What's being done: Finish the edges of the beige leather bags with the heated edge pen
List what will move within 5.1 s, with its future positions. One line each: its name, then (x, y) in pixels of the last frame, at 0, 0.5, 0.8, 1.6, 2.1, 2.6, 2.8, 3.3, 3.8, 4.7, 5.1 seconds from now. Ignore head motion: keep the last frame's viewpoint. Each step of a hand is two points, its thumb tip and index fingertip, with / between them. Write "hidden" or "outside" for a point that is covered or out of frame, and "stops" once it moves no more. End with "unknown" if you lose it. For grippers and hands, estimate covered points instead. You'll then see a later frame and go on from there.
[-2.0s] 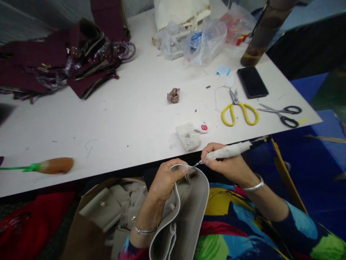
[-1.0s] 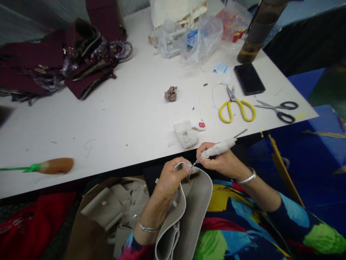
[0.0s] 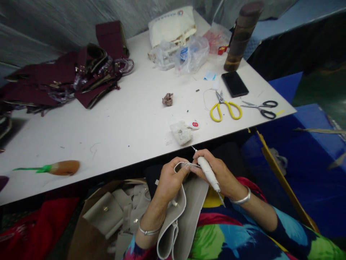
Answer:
beige leather bag: (184, 213) (185, 222) (185, 223) (186, 224) (186, 223) (186, 221) (182, 214) (165, 200) (165, 204) (169, 203) (168, 196)
white heated edge pen: (208, 173) (210, 175) (210, 180) (212, 182) (212, 180) (209, 180) (205, 175) (191, 173) (192, 177) (195, 176) (193, 168)
left hand: (175, 165)/(174, 165) (176, 172)/(173, 168) (177, 173)/(172, 167) (177, 174)/(173, 168) (177, 174)/(173, 169) (177, 173)/(173, 168) (171, 173)/(170, 167) (107, 238)/(112, 227) (125, 239)/(132, 217) (133, 231)/(137, 229) (131, 229)/(135, 234)
right hand: (176, 169)/(178, 160) (176, 171)/(178, 162) (176, 171)/(177, 165) (179, 174)/(180, 168) (180, 173)/(179, 167) (177, 173)/(177, 166) (175, 171)/(175, 164) (165, 171)/(164, 162) (165, 174)/(165, 167) (167, 174)/(167, 165) (166, 167)/(167, 159)

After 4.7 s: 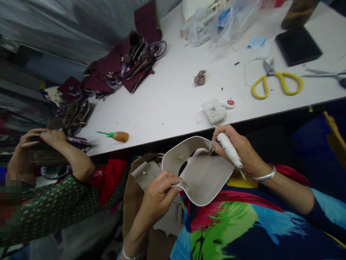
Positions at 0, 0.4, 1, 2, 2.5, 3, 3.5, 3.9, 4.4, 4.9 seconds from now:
beige leather bag: (198, 170) (197, 164) (197, 150) (203, 152) (202, 152) (205, 149) stops
white heated edge pen: (229, 149) (227, 143) (234, 186) (218, 180) (216, 173) (217, 171) (221, 175) stops
left hand: (165, 185)/(168, 184) (163, 183)/(166, 187) (171, 174)/(173, 181) (178, 166)/(180, 171) (179, 162)/(176, 167) (182, 166)/(180, 167) (184, 169)/(182, 170) (181, 167)/(182, 169) stops
right hand: (198, 146)/(198, 138) (197, 141)/(197, 133) (186, 182)/(183, 167) (182, 170)/(183, 163) (183, 164)/(184, 156) (188, 171)/(185, 159) stops

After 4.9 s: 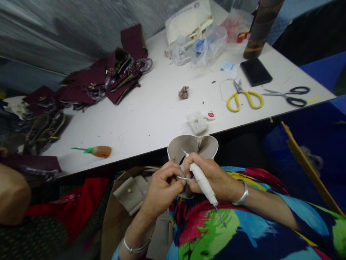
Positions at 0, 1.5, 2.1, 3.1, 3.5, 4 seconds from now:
beige leather bag: (191, 159) (190, 156) (193, 154) (191, 155) (191, 154) (192, 149)
white heated edge pen: (203, 183) (201, 185) (199, 183) (204, 183) (242, 135) (229, 119)
left hand: (166, 180)/(169, 181) (165, 179)/(167, 181) (164, 179)/(167, 180) (167, 180)/(170, 182) (163, 172)/(166, 176) (164, 163)/(163, 166)
right hand: (174, 182)/(172, 173) (172, 181)/(171, 174) (172, 179)/(170, 171) (172, 176)/(172, 169) (201, 130)/(198, 129) (194, 122)/(197, 122)

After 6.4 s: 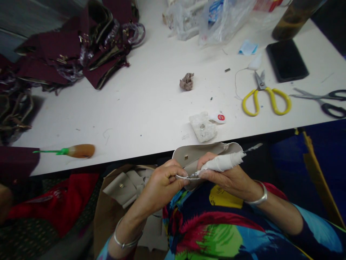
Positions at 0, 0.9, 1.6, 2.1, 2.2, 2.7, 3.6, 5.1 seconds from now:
beige leather bag: (200, 162) (210, 166) (207, 169) (213, 176) (214, 178) (214, 196) (285, 208) outside
white heated edge pen: (222, 163) hidden (225, 186) (287, 164) (267, 165) (265, 180) hidden outside
left hand: (171, 178)/(172, 181) (171, 183)/(174, 189) (170, 190)/(173, 196) (171, 197)/(173, 205) (174, 200)/(177, 210) (167, 217)/(174, 225) (199, 193)/(210, 197) outside

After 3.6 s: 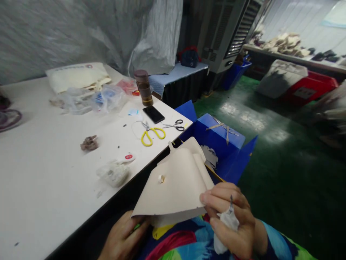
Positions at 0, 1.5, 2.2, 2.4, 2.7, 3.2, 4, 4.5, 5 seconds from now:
beige leather bag: (174, 184) (188, 175) (184, 173) (183, 173) (184, 173) (186, 172) stops
left hand: (125, 226)/(136, 221) (165, 207)/(170, 211) (162, 203)/(168, 207) (162, 202)/(166, 206) (163, 204)/(165, 209) (163, 203)/(167, 208) (163, 203)/(167, 209) (165, 204)/(170, 205) (164, 205)/(171, 206)

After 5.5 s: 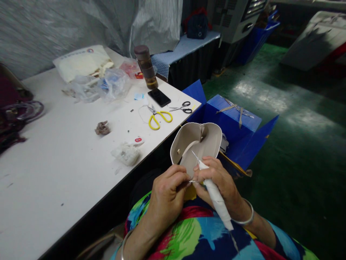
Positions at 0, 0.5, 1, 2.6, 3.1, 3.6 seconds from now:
beige leather bag: (195, 149) (195, 149) (195, 149) hidden (206, 132) (206, 132)
white heated edge pen: (215, 194) (216, 193) (214, 192) hidden (159, 163) (147, 164)
left hand: (169, 180)/(176, 185) (171, 180)/(177, 183) (171, 177)/(173, 180) (142, 192)/(146, 193) (128, 174)/(136, 164) (123, 161)/(135, 156)

